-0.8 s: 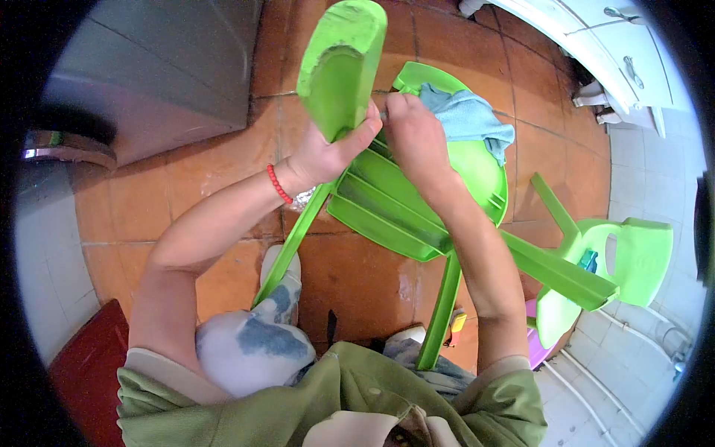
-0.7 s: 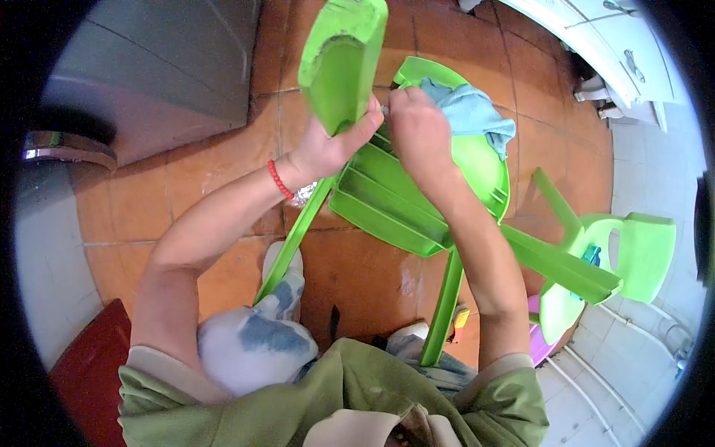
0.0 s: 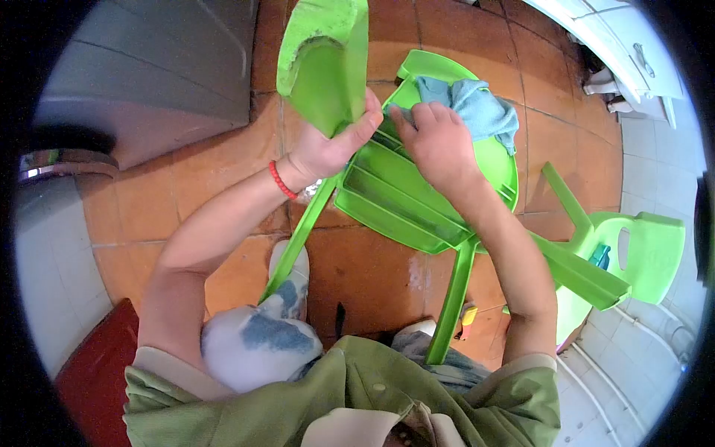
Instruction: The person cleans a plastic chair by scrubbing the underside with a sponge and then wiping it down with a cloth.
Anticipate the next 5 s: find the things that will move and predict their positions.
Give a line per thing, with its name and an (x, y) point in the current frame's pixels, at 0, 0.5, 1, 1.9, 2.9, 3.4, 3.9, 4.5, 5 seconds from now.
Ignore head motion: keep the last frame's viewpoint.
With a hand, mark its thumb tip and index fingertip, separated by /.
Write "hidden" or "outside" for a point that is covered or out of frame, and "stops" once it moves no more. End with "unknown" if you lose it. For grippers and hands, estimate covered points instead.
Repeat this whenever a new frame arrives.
green plastic chair: (419, 173) (412, 170) (419, 185) (425, 182) (444, 191) (448, 194) (439, 193) (444, 195) (448, 197)
light blue cloth: (471, 110) (467, 109) (470, 114) (470, 121) (476, 163) (472, 164) stops
right hand: (406, 133)/(405, 119) (415, 136)/(415, 126) (409, 131)/(399, 113) (415, 142)/(406, 126) (404, 170)/(399, 142) (393, 171)/(384, 145) (399, 174)/(396, 153) (409, 185)/(405, 159) (409, 185)/(397, 153)

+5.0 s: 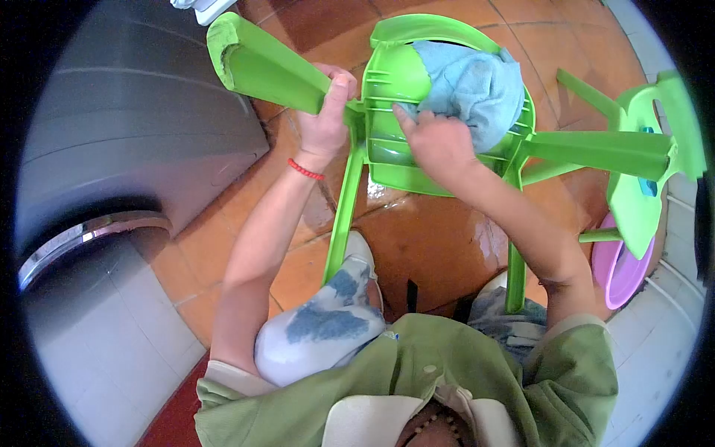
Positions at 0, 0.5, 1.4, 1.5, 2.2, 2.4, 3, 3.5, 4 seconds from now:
light blue cloth: (469, 92) (474, 91) (473, 91) (474, 91) (450, 118) (454, 114) (466, 108) (502, 117) (495, 113)
right hand: (421, 133)/(396, 108) (428, 133)/(410, 107) (396, 127)/(382, 102) (398, 127)/(388, 100) (372, 136)/(359, 111) (392, 144)/(385, 110) (438, 136)/(436, 114) (468, 128)/(457, 99) (476, 137)/(462, 111)

